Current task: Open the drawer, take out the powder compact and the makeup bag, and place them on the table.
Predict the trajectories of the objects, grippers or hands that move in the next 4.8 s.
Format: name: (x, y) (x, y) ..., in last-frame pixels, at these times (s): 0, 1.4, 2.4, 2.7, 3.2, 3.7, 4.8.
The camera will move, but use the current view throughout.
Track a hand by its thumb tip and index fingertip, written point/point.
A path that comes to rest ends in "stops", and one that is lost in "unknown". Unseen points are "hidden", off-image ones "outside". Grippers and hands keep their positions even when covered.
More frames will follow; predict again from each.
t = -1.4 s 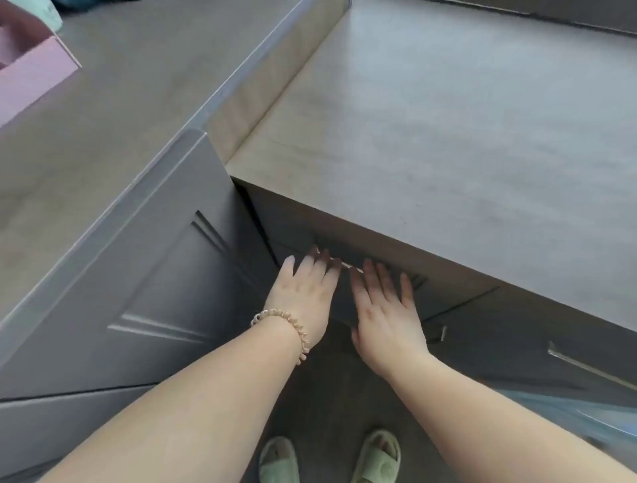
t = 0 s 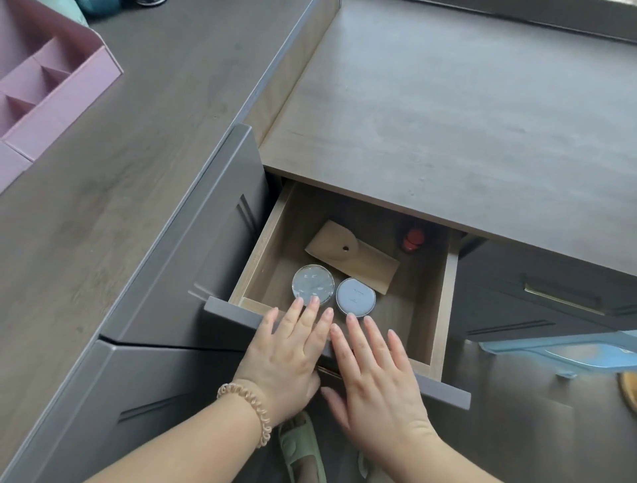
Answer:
round marbled compact: (313, 285) (312, 301) (394, 143) stops
round silver powder compact: (355, 298) (345, 317) (443, 133) (438, 132) (446, 126) stops
beige makeup pouch: (351, 256) (351, 256) (351, 256) (351, 256) (350, 258) (348, 260) (429, 119)
left hand: (317, 374)/(320, 312) (317, 302)/(317, 266) (419, 147)/(397, 93) (420, 143)/(391, 97) (371, 201)/(360, 171) (337, 268)/(323, 248) (404, 150)/(393, 65)
right hand: (326, 389)/(339, 330) (351, 319)/(335, 284) (431, 150)/(458, 102) (431, 148)/(447, 107) (381, 236)/(376, 226) (361, 273)/(350, 247) (424, 163)/(432, 106)

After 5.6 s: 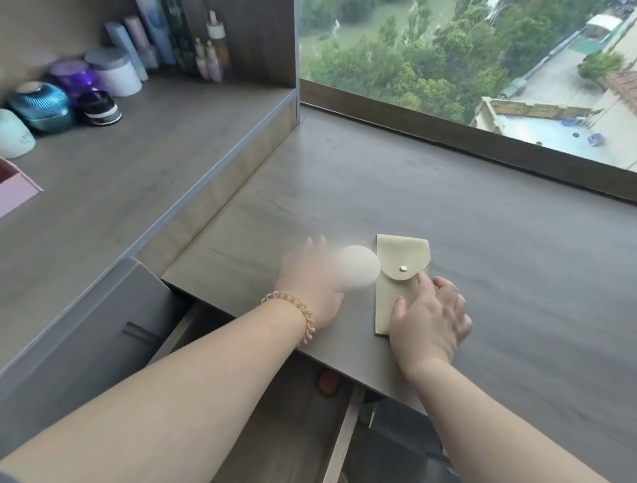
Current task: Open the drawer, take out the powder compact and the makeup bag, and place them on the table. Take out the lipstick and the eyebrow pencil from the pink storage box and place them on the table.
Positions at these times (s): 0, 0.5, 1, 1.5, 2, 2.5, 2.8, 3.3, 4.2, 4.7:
black lipstick with silver tube: hidden hidden hidden hidden outside outside outside outside (65, 215) (326, 224)
black lipstick cap: hidden hidden hidden hidden hidden outside outside outside (102, 198) (335, 213)
pink lip gloss tube: hidden hidden hidden hidden outside outside outside outside outside (260, 224)
left hand: (343, 286)/(341, 240) (197, 245)/(186, 188) outside outside outside outside outside outside (30, 234)/(33, 251) (268, 238)/(268, 235)
right hand: (405, 297)/(421, 272) (225, 253)/(230, 209) outside outside outside outside outside outside (101, 211)/(101, 201) (328, 218)/(331, 214)

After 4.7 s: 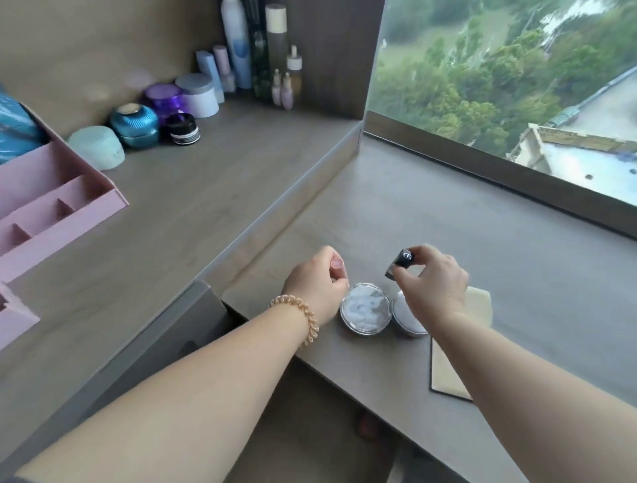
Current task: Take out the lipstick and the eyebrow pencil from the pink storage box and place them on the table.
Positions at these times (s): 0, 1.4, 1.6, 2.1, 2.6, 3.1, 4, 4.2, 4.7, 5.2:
pink lip gloss tube: (337, 267) (349, 281) stops
pair of brown eyebrow pencils: outside outside outside outside outside outside outside outside outside (358, 289)
left hand: (335, 276)/(336, 272) (353, 275)/(350, 273) (346, 276)/(343, 249) (133, 235)/(135, 194) outside outside outside outside outside (70, 231)/(31, 171)
right hand: (396, 261)/(400, 258) (389, 246)/(394, 225) (378, 251)/(380, 229) (182, 224)/(175, 191) outside outside outside outside (21, 163)/(21, 157) (388, 267)/(388, 261)

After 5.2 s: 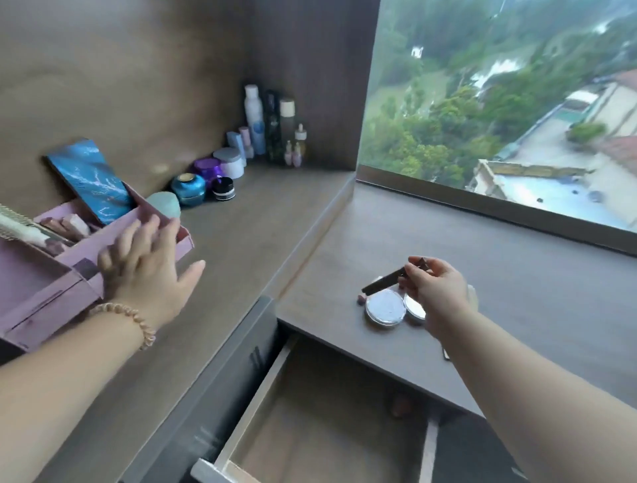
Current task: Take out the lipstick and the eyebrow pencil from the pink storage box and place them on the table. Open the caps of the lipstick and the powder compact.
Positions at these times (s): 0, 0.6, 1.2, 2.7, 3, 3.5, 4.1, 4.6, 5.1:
black lipstick with silver tube: (411, 281) (411, 281) (411, 281) (423, 288) (458, 311) (484, 321) (482, 316) (500, 322) (519, 323)
black lipstick cap: (417, 271) (417, 271) (417, 271) (439, 275) (474, 294) (502, 303) (495, 301) (549, 303) (556, 313)
pair of brown eyebrow pencils: (394, 278) (463, 332) (449, 334) (440, 349) stops
left hand: (202, 259)/(172, 223) (437, 310)/(425, 270) (436, 336)/(424, 301) (429, 293)/(416, 269) (474, 314)/(462, 323) (506, 322)/(494, 326) (503, 317)/(492, 330) (511, 336)/(502, 333) (531, 330)/(523, 324)
right hand: (407, 267)/(407, 262) (482, 314)/(484, 317) (484, 313)/(481, 299) (433, 275)/(434, 272) (467, 293)/(466, 295) (490, 296)/(491, 306) (486, 290)/(491, 308) (542, 291)/(542, 300) (554, 301)/(557, 304)

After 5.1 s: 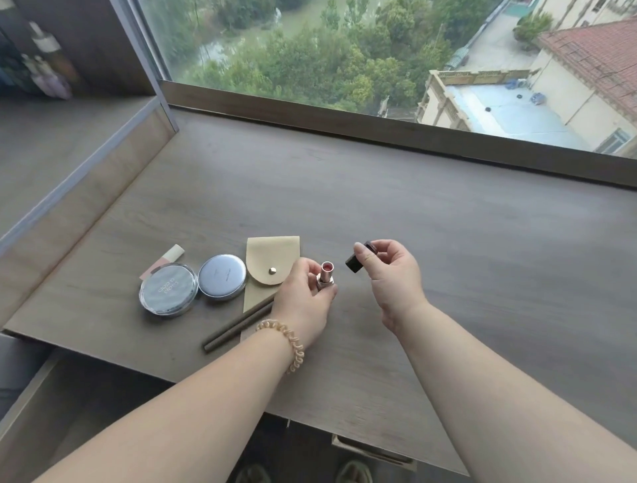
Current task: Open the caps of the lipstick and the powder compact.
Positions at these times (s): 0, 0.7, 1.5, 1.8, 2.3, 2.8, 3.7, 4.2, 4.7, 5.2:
black lipstick with silver tube: (325, 276) (342, 275) stops
black lipstick cap: (360, 257) (360, 269) (364, 278) stops
pink lip gloss tube: (153, 268) (153, 268) (153, 268) (153, 268) (151, 255) (147, 245) (301, 277) (332, 283) (334, 292) (315, 273)
white lip gloss applicator cap: (173, 253) (173, 253) (173, 253) (174, 255) (177, 246) (216, 254) (325, 276) (359, 284) (365, 294) (374, 292)
left hand: (335, 283)/(325, 277) (345, 274)/(339, 273) (176, 269)/(178, 259) (111, 276)/(112, 268) (137, 255)/(137, 252) (156, 240)/(152, 253) (307, 252)/(313, 290) (346, 259)/(345, 295) (348, 286)/(340, 311) (326, 291)/(323, 279)
right hand: (355, 243)/(364, 246) (353, 274)/(357, 268) (208, 242)/(200, 239) (176, 258)/(159, 239) (170, 243)/(165, 239) (151, 214)/(165, 253) (325, 251)/(326, 290) (341, 282)/(346, 284) (353, 309)/(356, 290) (361, 300)/(370, 295)

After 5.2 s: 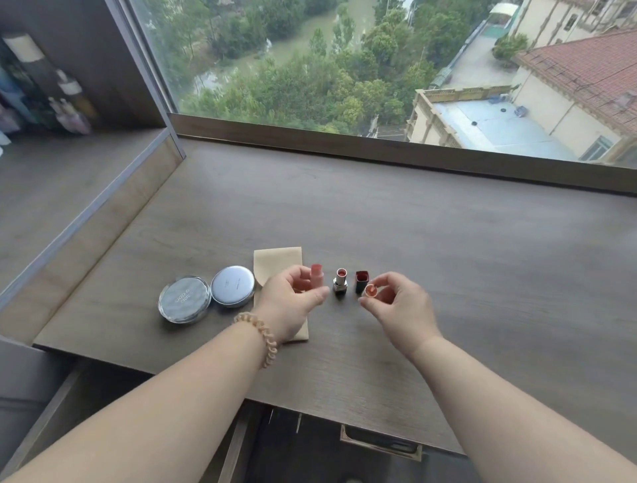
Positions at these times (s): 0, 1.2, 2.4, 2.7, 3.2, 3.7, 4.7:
round silver powder compact: (233, 286) (233, 286) (230, 285) (214, 262) (228, 271) (272, 271) (310, 285)
pink lip gloss tube: (317, 277) (337, 302) (337, 302) (337, 302) (337, 302) (337, 302) hidden
white lip gloss applicator cap: (370, 291) (357, 301) (357, 301) (357, 301) (357, 301) (357, 301) hidden
left hand: (327, 292)/(324, 281) (312, 312)/(296, 294) (199, 304)/(187, 283) (216, 294)/(196, 248) (225, 275)/(244, 254) (276, 288)/(301, 270) (313, 277)/(334, 294)
right hand: (359, 299)/(367, 294) (355, 322)/(366, 311) (221, 297)/(224, 266) (191, 254)/(208, 247) (221, 282)/(221, 248) (258, 284)/(257, 244) (318, 292)/(304, 291)

